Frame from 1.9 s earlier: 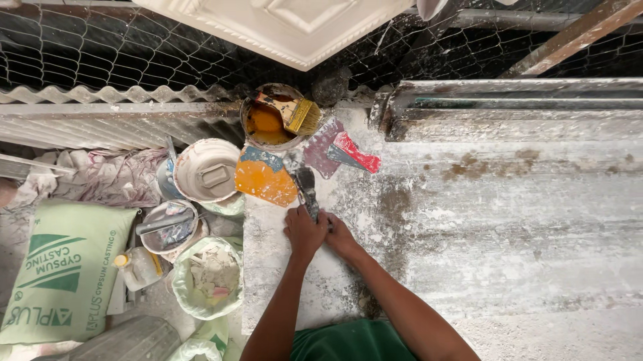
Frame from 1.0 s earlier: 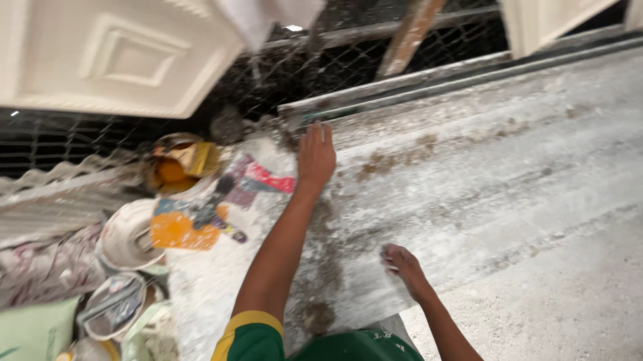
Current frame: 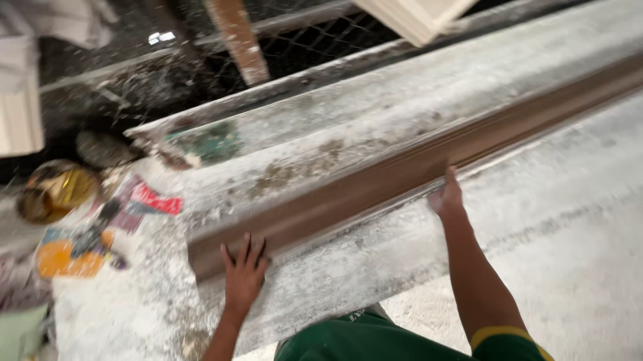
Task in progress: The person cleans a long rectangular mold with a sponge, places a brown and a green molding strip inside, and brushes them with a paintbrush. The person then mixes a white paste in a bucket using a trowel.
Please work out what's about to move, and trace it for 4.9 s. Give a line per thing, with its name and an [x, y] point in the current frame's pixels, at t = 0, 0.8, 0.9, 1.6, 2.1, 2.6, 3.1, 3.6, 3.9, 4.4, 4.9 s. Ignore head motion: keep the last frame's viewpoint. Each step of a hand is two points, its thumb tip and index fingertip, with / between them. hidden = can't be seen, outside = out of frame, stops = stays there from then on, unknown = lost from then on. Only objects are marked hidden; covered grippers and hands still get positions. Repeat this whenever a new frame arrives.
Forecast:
long brown molding strip: [427, 165] [447, 261] [439, 259] [418, 260] [415, 251] [401, 247] [405, 252] stops
long green molding strip: [412, 80] [412, 80] [412, 80] [412, 80] [412, 80] [412, 80] [412, 80] [412, 80] [412, 80] [343, 113] [400, 109]
left hand: [256, 266]/[265, 259] [220, 331]/[219, 321] [226, 342]/[226, 330] [257, 355]/[244, 311] [216, 312]/[202, 323] [224, 307]/[210, 318] [204, 204]/[189, 197] [190, 144]/[178, 153] [180, 154]/[175, 157] [194, 147]/[179, 145] [246, 160]/[236, 153]
right hand: [452, 160]/[444, 163] [412, 272]/[398, 265] [422, 268]/[408, 264] [407, 267]/[443, 259] [414, 253]/[449, 246] [421, 255]/[456, 245] [403, 203]/[413, 205] [377, 169]/[375, 169] [364, 127]/[362, 129] [369, 111]/[374, 108] [398, 108]/[401, 109]

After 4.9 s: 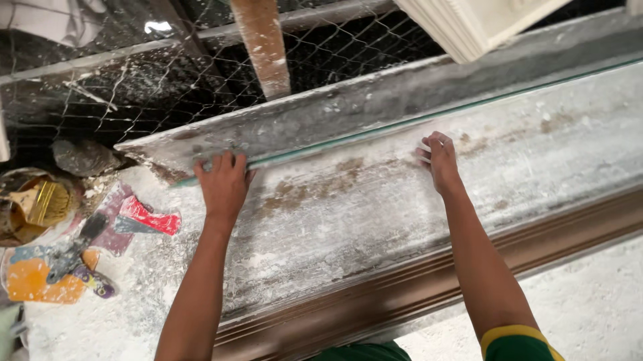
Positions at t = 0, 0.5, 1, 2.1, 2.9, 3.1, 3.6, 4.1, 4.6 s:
long brown molding strip: [442, 281] [442, 281] [442, 281] [547, 249] [472, 270] [467, 269] [423, 273] [384, 291] [384, 291]
long green molding strip: [422, 120] [441, 169] [432, 190] [427, 172] [427, 172] [427, 172] [398, 202] [383, 211] [339, 227]
left hand: [253, 171]/[243, 163] [255, 255]/[258, 253] [257, 272]/[254, 263] [236, 291]/[222, 278] [203, 332]/[189, 340] [206, 339]/[194, 356] [241, 247]/[231, 251] [242, 246]/[233, 260] [139, 287]/[139, 279]
right hand: [430, 128]/[430, 126] [456, 179]/[448, 179] [435, 210]/[434, 221] [451, 248]/[481, 240] [427, 267]/[455, 257] [427, 263]/[459, 252] [333, 309]/[348, 278] [341, 259]/[354, 232] [280, 261]/[288, 259]

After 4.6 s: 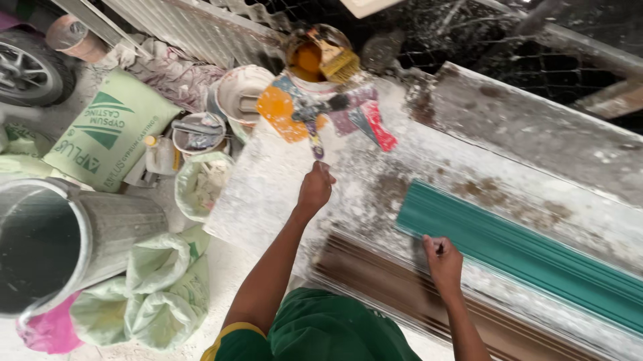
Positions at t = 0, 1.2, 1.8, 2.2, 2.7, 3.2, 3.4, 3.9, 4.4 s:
wide paintbrush with gold ferrule: [333, 57] [330, 54] [313, 51] [304, 55] [324, 182] [411, 319] outside outside outside
left hand: [326, 173]/[327, 167] [335, 58]/[335, 46] [320, 61]/[323, 48] [314, 55]/[316, 44] [319, 175]/[322, 168] [393, 329]/[411, 329] outside outside outside
right hand: [427, 239]/[428, 242] [353, 217]/[355, 212] [360, 200]/[364, 195] [374, 210]/[375, 204] [407, 301]/[411, 294] outside outside outside outside

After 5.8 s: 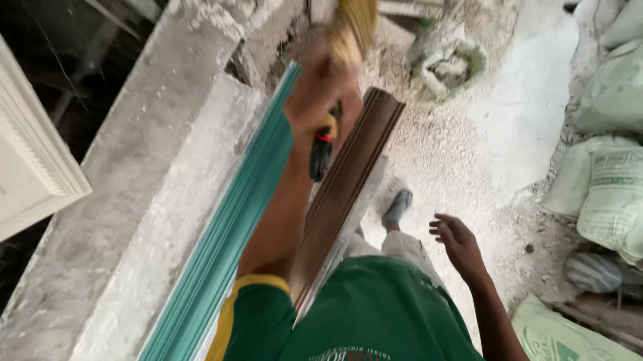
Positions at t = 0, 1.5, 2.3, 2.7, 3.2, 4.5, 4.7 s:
wide paintbrush with gold ferrule: [337, 75] outside outside outside outside outside outside
left hand: [341, 89]/[339, 53] outside outside outside outside outside outside
right hand: [440, 226]/[435, 217] [315, 241]/[310, 234] outside outside outside outside outside

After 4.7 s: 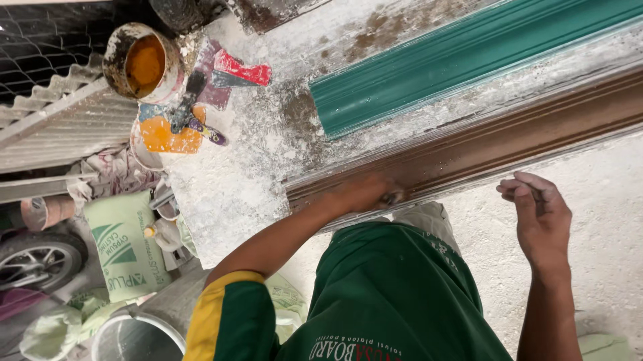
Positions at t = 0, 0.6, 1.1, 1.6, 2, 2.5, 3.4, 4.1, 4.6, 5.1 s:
wide paintbrush with gold ferrule: [390, 197] [282, 227] [440, 181] [615, 107] outside outside outside outside outside outside
left hand: [387, 202]/[402, 190] [277, 233]/[288, 228] [436, 188]/[433, 180] [612, 124]/[597, 106] outside outside outside outside outside outside
right hand: [519, 189]/[516, 176] [463, 185]/[458, 174] [530, 222]/[525, 213] outside/[642, 217] outside outside outside outside outside outside

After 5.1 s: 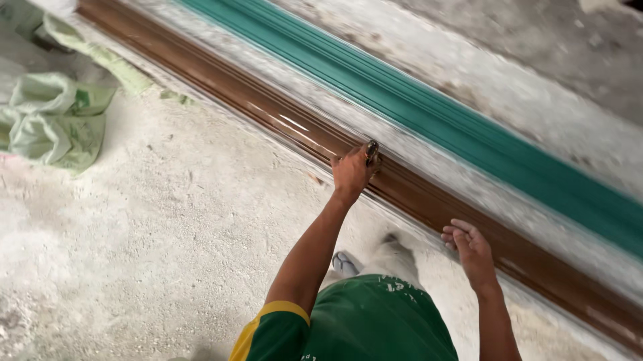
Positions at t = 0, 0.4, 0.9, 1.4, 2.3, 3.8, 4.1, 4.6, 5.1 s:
wide paintbrush with gold ferrule: [371, 154] [272, 102] [167, 46] [114, 10] [266, 85] outside outside outside outside
left hand: [378, 165]/[370, 153] [276, 110]/[268, 90] [170, 44]/[162, 41] [115, 11]/[114, 7] [266, 92]/[261, 92] outside outside outside outside
right hand: [456, 231]/[450, 222] [365, 151]/[366, 149] [258, 98]/[262, 97] [229, 96]/[243, 100] [284, 213]/[290, 208] outside outside outside outside

